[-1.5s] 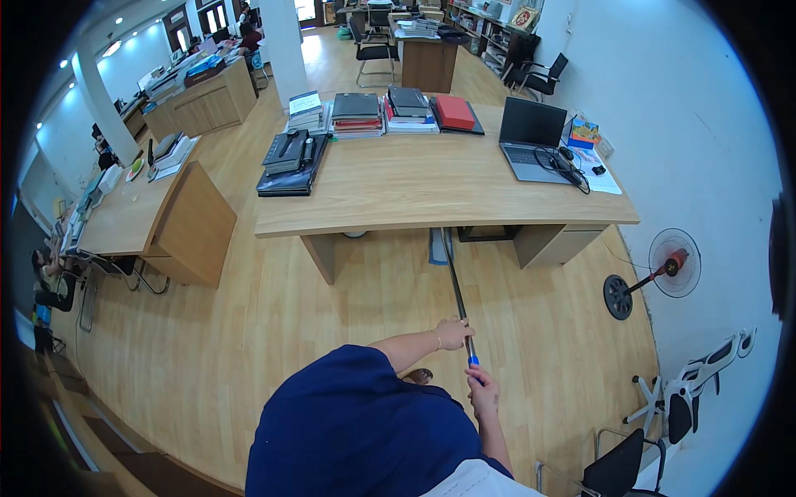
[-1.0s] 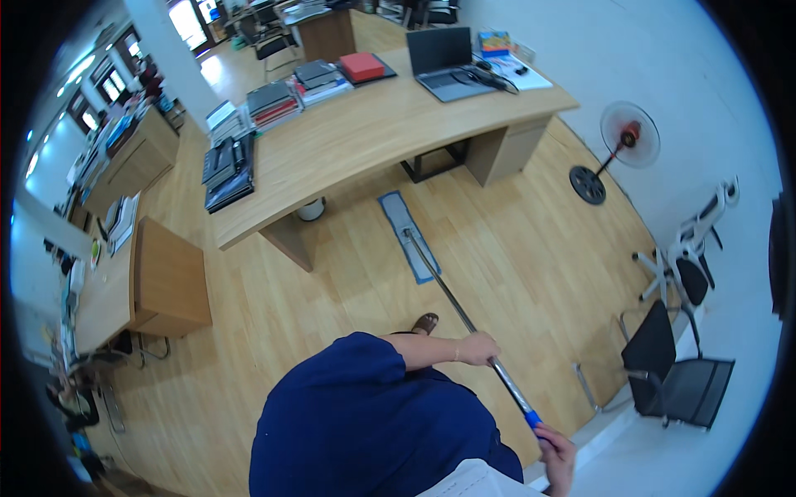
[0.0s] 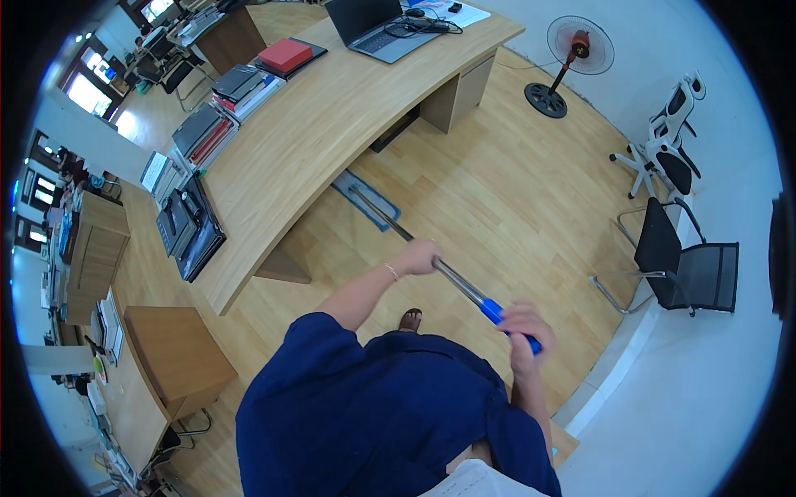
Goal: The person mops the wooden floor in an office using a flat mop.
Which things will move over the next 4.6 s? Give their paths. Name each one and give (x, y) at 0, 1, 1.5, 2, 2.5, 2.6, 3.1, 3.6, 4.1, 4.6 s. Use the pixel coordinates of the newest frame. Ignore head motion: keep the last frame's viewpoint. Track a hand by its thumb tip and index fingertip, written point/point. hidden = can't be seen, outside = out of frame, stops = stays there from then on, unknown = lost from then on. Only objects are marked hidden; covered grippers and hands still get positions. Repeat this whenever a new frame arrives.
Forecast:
flat mop with metal pole and blue grip: (403, 232) (541, 340) (572, 401) (515, 317) (472, 276) (481, 288) (557, 411) (554, 426) (464, 328) (397, 273)
left hand: (433, 265)/(430, 262) (532, 379)/(531, 378) (548, 448)/(548, 440) (513, 356)/(510, 353) (472, 306)/(461, 303) (475, 318)/(468, 316) (532, 459)/(532, 452) (532, 478)/(532, 473) (477, 368)/(476, 363) (420, 305)/(413, 295)
right hand: (515, 332)/(510, 330) (572, 490)/(570, 489) outside (572, 495)/(566, 486) (533, 437)/(531, 434) (543, 450)/(542, 448) outside outside outside (467, 450)/(467, 438)

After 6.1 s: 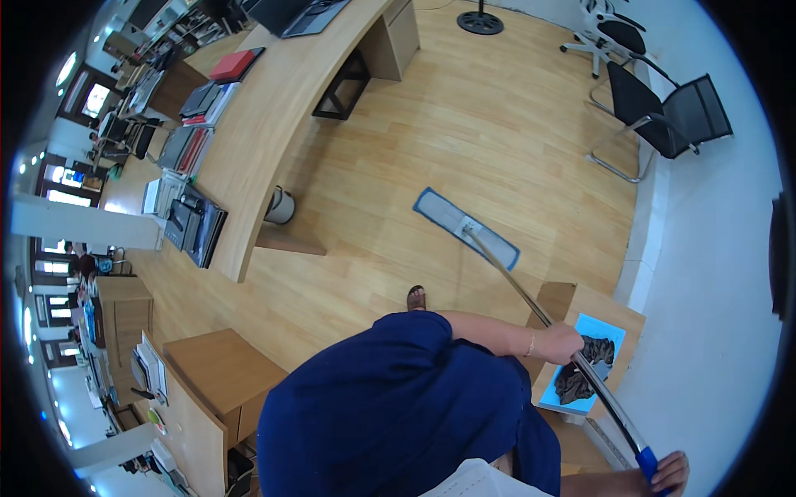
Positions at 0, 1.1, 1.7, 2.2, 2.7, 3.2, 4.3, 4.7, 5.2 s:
flat mop with metal pole and blue grip: (527, 298) (363, 248) (551, 363) (508, 334) (377, 279) (374, 286) (384, 317) (363, 307) (433, 337)
left hand: (569, 359)/(568, 355) (410, 269)/(410, 269) (577, 421)/(574, 412) (558, 375)/(555, 371) (440, 299)/(437, 297) (430, 305)/(426, 304) (447, 333)/(447, 332) (426, 309)/(425, 307) (490, 345)/(488, 342)
right hand: outside/(666, 495) (484, 379)/(481, 371) unknown

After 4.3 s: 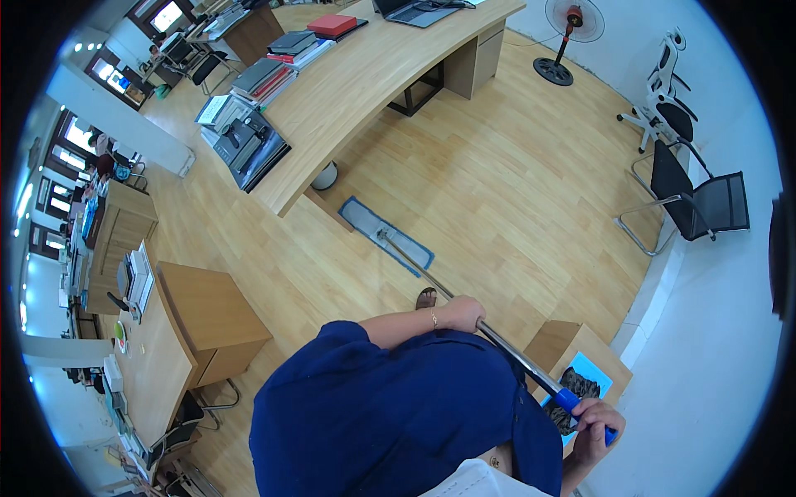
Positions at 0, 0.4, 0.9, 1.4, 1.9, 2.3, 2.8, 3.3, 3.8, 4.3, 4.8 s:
flat mop with metal pole and blue grip: (434, 282) (414, 270) (467, 318) (498, 356) (454, 417) (259, 400) (324, 331) (421, 236) (443, 217) (313, 344) (274, 391)
left hand: (472, 325)/(471, 324) (455, 299)/(455, 298) (503, 350)/(502, 347) (532, 384)/(529, 379) (476, 375)/(500, 342) (243, 487)/(212, 463) (206, 467)/(209, 455) (388, 330)/(377, 329) (411, 331)/(398, 336) (173, 456)/(181, 452) outside
right hand: (596, 422)/(588, 417) (560, 399)/(554, 390) (606, 458)/(601, 450) outside (523, 495)/(534, 469) (303, 351)/(295, 343) (335, 322)/(336, 322) (424, 231)/(426, 229) (440, 231)/(440, 227) (306, 351)/(306, 348) (273, 407)/(272, 403)

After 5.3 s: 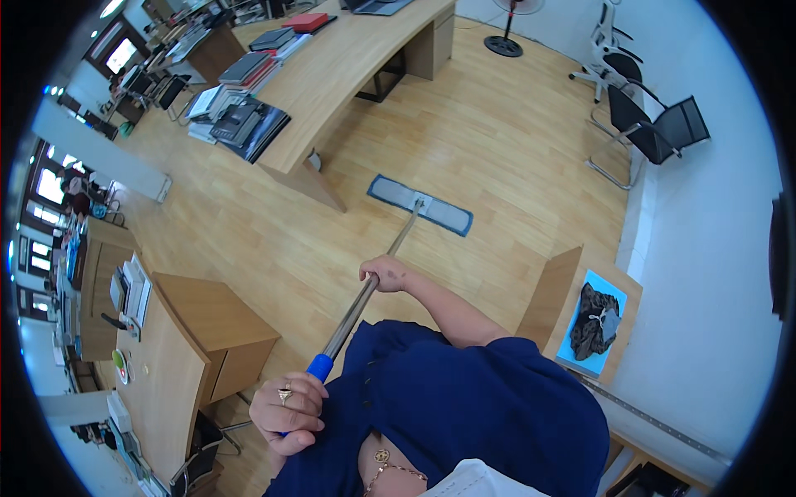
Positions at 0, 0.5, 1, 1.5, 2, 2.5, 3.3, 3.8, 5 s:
flat mop with metal pole and blue grip: (397, 244) (464, 312) (534, 254) (551, 301) (510, 377) (493, 371) (540, 341) (473, 344) (531, 439)
left hand: (314, 442)/(324, 429) outside (494, 390)/(477, 389) (495, 466)/(471, 457) outside outside (393, 495)/(385, 468) outside/(276, 483) outside
right hand: (372, 283)/(367, 282) (394, 341)/(388, 336) (479, 264)/(481, 259) (472, 291)/(484, 295) (426, 352)/(438, 355) (419, 339)/(420, 336) (473, 329)/(473, 327) (412, 338)/(412, 335) (442, 425)/(444, 417)

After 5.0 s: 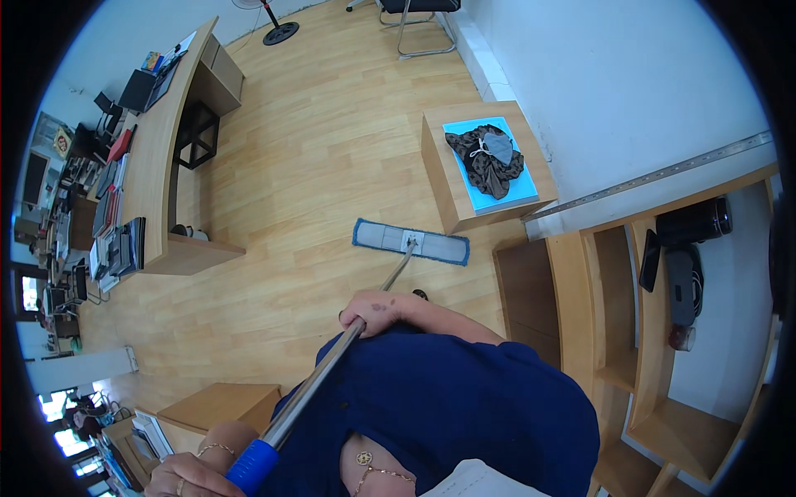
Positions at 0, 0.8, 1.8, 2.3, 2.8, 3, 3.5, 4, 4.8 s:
flat mop with metal pole and blue grip: (391, 280) (462, 286) (285, 261) (322, 249) (323, 283) (313, 296) (316, 291) (239, 294) (248, 309)
left hand: outside outside (347, 306)/(332, 310) (395, 222)/(386, 223) (399, 256)/(395, 255) (389, 279)/(388, 275) (388, 285)/(389, 282) (299, 291)/(300, 283) (313, 296)/(311, 296)
right hand: (359, 339)/(356, 331) (391, 343)/(392, 332) (326, 251)/(309, 226) (443, 301)/(428, 294) (504, 292)/(505, 276) (540, 279)/(534, 271) (458, 301)/(448, 284) (337, 309)/(323, 288) (359, 320)/(357, 296)

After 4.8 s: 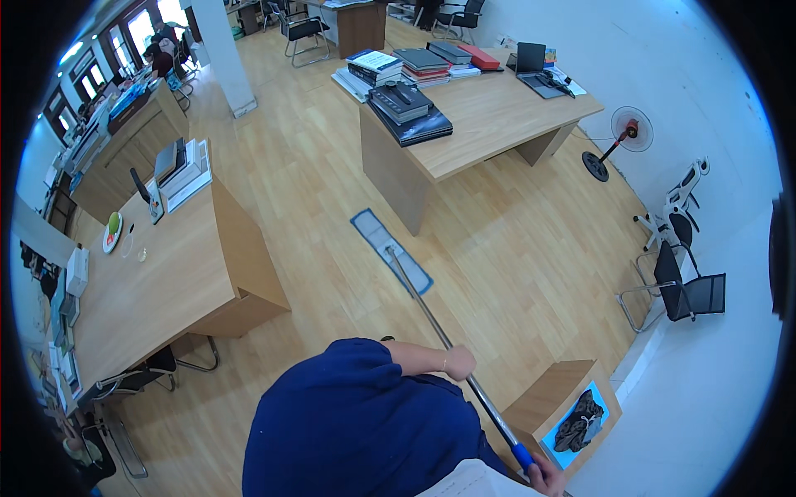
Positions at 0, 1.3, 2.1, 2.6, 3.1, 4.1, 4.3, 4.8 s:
flat mop with metal pole and blue grip: (434, 323) (339, 165) (295, 192) (367, 237) (366, 201) (287, 242) (302, 276) (336, 336)
left hand: (460, 374)/(458, 371) (363, 203)/(363, 198) (333, 225)/(327, 225) (411, 300)/(408, 294) (397, 249)/(397, 248) (325, 276)/(322, 273) (345, 319)/(343, 318) (392, 382)/(391, 377)
right hand: (529, 467)/(536, 452) (368, 220)/(378, 207) (353, 245)/(354, 228) (457, 346)/(464, 331) (422, 291)/(437, 286) (349, 318)/(356, 302) (380, 380)/(387, 366) (471, 452)/(473, 440)

